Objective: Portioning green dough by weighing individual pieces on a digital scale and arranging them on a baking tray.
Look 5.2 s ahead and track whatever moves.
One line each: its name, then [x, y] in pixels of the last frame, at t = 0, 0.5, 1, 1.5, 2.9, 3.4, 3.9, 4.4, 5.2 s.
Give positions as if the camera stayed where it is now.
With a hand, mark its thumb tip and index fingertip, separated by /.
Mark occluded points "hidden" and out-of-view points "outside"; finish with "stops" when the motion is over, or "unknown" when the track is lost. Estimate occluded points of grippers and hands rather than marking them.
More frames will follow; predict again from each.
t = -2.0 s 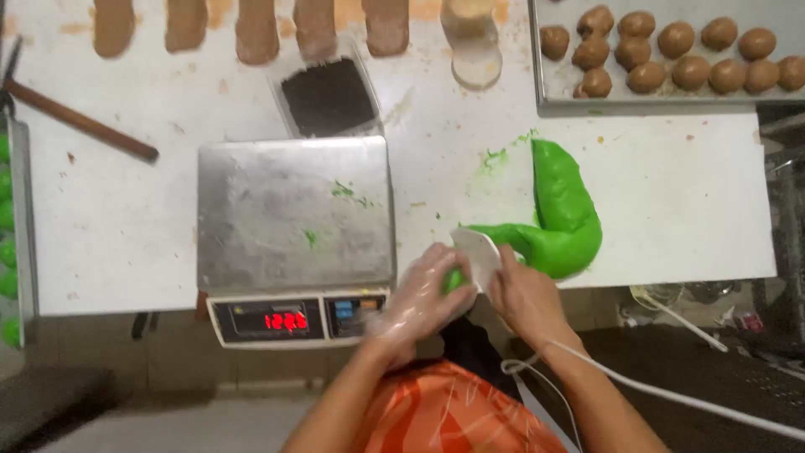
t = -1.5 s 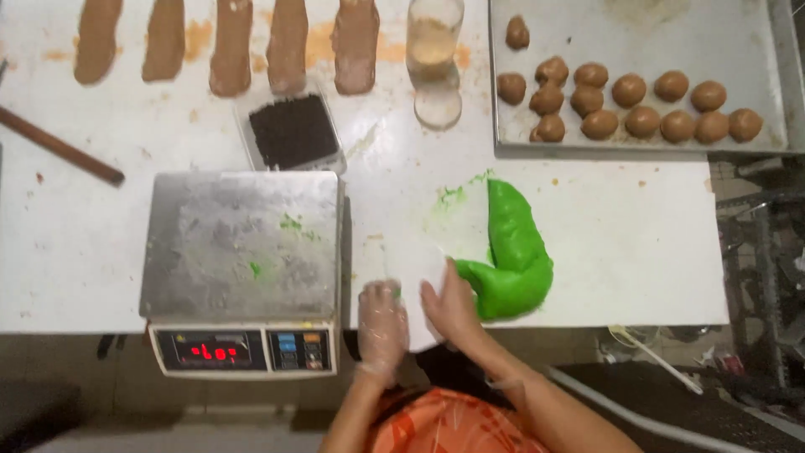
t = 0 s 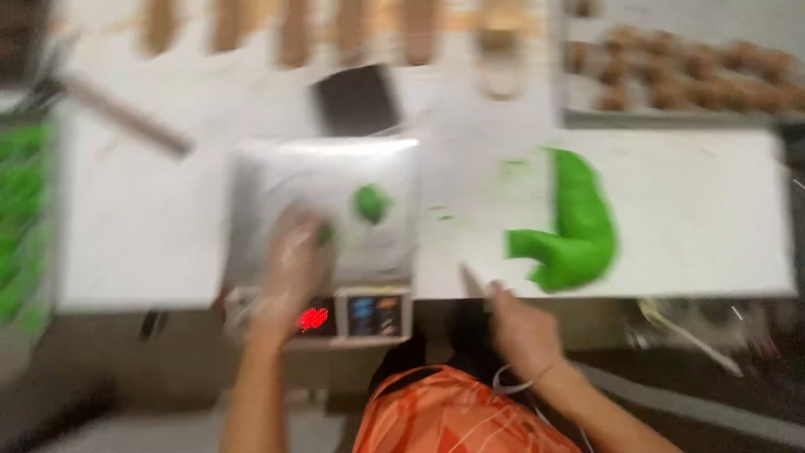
white plastic dough scraper: [473, 284] [515, 285] [570, 219] [567, 221] [538, 261] [518, 245] [553, 347] [549, 248] [565, 300]
large green dough log: [579, 226] [579, 226] [573, 222] [525, 262] [587, 215] stops
small green dough ball: [323, 234] [682, 255] [687, 244] stops
small green dough ball: [370, 203] [370, 203] [370, 203] [370, 203] [503, 271] [477, 206] [453, 146] stops
left hand: [322, 244]/[323, 234] [750, 285]/[753, 247] [529, 276]/[530, 257] [514, 281]/[504, 250] [511, 275]/[506, 255] [496, 275]/[487, 260] [507, 205]/[511, 183] [532, 251]/[524, 238] [472, 289]/[462, 267]
right hand: [500, 319]/[495, 286] [547, 320]/[553, 326] [585, 220]/[591, 197] [587, 217]/[609, 207] [542, 255]/[564, 231] [519, 248]/[535, 227] [568, 335]/[565, 295] [551, 255]/[574, 231] [570, 303]/[584, 283]

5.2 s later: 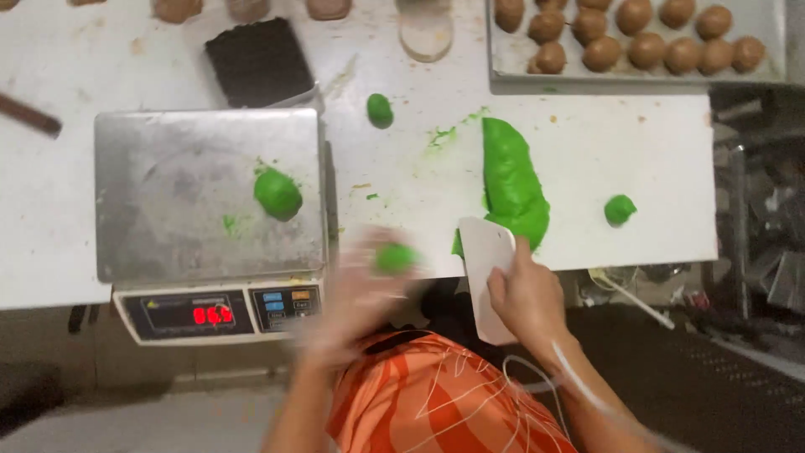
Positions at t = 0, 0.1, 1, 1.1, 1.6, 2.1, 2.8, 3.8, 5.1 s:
white plastic dough scraper: [488, 277] [477, 274] [450, 271] [455, 276] [511, 281] [464, 237] [500, 264] [512, 281] [518, 322]
small green dough ball: [277, 194] [277, 194] [295, 195] [349, 201] [407, 158] stops
small green dough ball: [395, 258] [450, 248] [207, 218] [207, 218] [207, 218] [207, 218] [207, 218] [207, 218] [452, 172]
small green dough ball: hidden hidden hidden hidden hidden hidden hidden [469, 277] [289, 212]
left hand: [391, 269]/[381, 247] [459, 265]/[454, 242] [302, 214]/[290, 178] [356, 208]/[356, 174] [478, 264]/[469, 248] [435, 283]/[429, 264] [474, 252]/[463, 233] [478, 281]/[470, 252] [469, 176]/[471, 141]
right hand: [492, 279]/[508, 258] [487, 266]/[506, 247] [460, 272]/[464, 248] [467, 271]/[468, 242] [521, 281]/[538, 263] [467, 244]/[490, 223] [508, 257]/[531, 230] [522, 284]/[532, 265] [532, 314]/[553, 285]

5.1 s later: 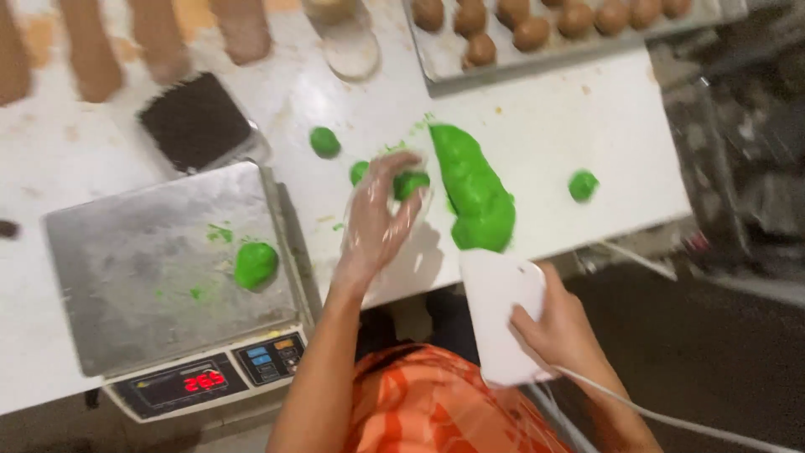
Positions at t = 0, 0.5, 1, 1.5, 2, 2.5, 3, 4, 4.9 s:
white plastic dough scraper: [506, 315] [519, 131] [458, 150] [424, 183] [439, 276] [398, 288] [422, 288] [415, 287] [459, 265]
large green dough log: [474, 191] [467, 193] [474, 209] [479, 224] [474, 204] stops
small green dough ball: [410, 185] [346, 115] stops
small green dough ball: hidden hidden hidden hidden hidden hidden [388, 292] [305, 319] [249, 247]
left hand: [421, 191]/[415, 158] [453, 156]/[440, 123] [459, 178]/[438, 153] [427, 284]/[405, 249] [401, 266]/[386, 246] [354, 337]/[333, 291] [388, 296]/[381, 273] [312, 326]/[304, 307] [419, 257]/[407, 229]
right hand: [517, 304]/[532, 270] [521, 146]/[534, 127] [471, 151]/[466, 113] [456, 198]/[438, 174] [434, 267]/[445, 229] [395, 283]/[414, 247] [429, 286]/[442, 255] [428, 305]/[430, 274] [468, 283]/[477, 252]

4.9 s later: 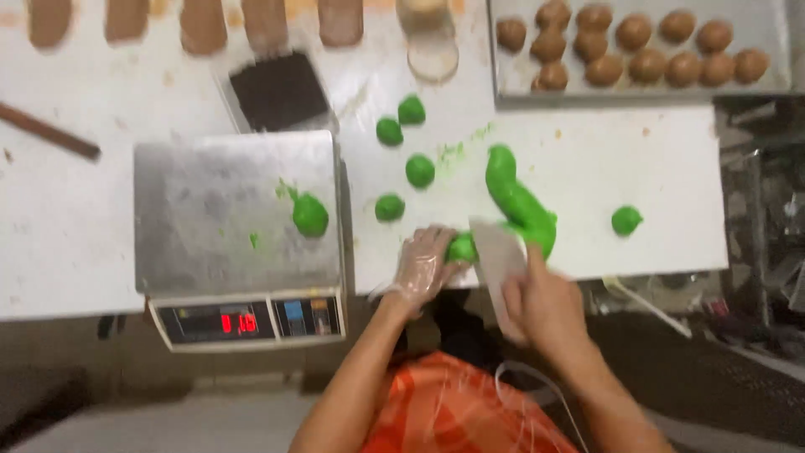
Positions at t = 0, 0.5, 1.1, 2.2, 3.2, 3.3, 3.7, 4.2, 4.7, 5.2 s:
white plastic dough scraper: [499, 274] [478, 262] [453, 298] [458, 284] [493, 292] [491, 287] [512, 282] [487, 268] [458, 307] [317, 217]
small green dough ball: [309, 215] [309, 215] [351, 241] [451, 179] stops
small green dough ball: [460, 248] [388, 247] [274, 246] [274, 246] [297, 238] [298, 228] stops
small green dough ball: hidden hidden hidden [430, 278] [227, 296] [184, 318] [459, 271] [465, 275] [209, 267] [211, 269]
left hand: [459, 261]/[453, 233] [454, 292]/[442, 268] [352, 253]/[361, 229] [432, 293]/[416, 258] [220, 316]/[218, 294] [195, 332]/[195, 322] [475, 300]/[460, 242] [471, 282]/[459, 261] [222, 265]/[209, 254] [286, 237]/[287, 219]
right hand: [505, 293]/[519, 266] [472, 263]/[495, 241] [469, 315]/[474, 287] [458, 263]/[477, 243] [493, 287]/[509, 264] [494, 284]/[511, 263] [517, 273]/[537, 251] [484, 253]/[508, 237] [454, 289]/[464, 254] [315, 195]/[320, 156]

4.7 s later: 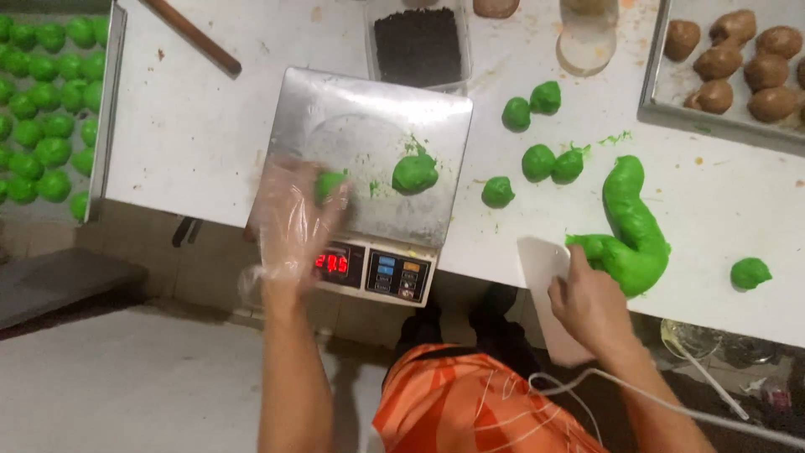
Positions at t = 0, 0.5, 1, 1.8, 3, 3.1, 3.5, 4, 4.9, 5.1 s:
white plastic dough scraper: [551, 296] [446, 166] [422, 175] [575, 265] outside outside outside outside [762, 291] [783, 279]
small green dough ball: [750, 273] [750, 273] [750, 273] [750, 273] [750, 273] [750, 273] [750, 273] [780, 248] outside outside
small green dough ball: [414, 174] [414, 170] [375, 193] hidden outside outside outside stops
left hand: [368, 182]/[354, 170] [418, 175]/[420, 159] [396, 202]/[387, 187] [563, 255]/[557, 236] outside outside outside [783, 305]/[780, 289] outside outside
right hand: [553, 277]/[571, 245] [453, 143]/[468, 105] [433, 155]/[452, 126] [588, 255]/[613, 243] outside outside outside outside [790, 279]/[804, 275] [803, 275]/outside

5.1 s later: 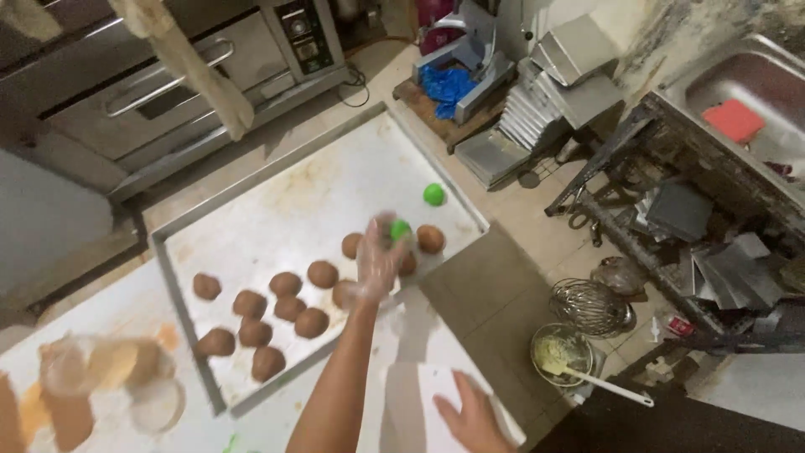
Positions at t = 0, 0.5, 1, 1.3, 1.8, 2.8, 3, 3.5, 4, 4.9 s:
white plastic dough scraper: [434, 405] [446, 404] [388, 426] [363, 434] outside [432, 384] [441, 392] [397, 394] outside [314, 450]
small green dough ball: [399, 232] [434, 176] [430, 188] stops
small green dough ball: outside outside outside outside outside [419, 164] [417, 166] [417, 166] [417, 166] hidden
left hand: [407, 237]/[392, 227] [457, 192]/[443, 165] outside outside outside [429, 155]/[416, 148] [376, 160]/[367, 147] outside outside outside
right hand: [437, 396]/[451, 371] [431, 387]/[442, 370] [386, 421]/[398, 376] [361, 428]/[370, 400] outside/[384, 431] [435, 392]/[448, 377] [443, 395]/[461, 372] [405, 398]/[433, 359] outside outside/[353, 425]

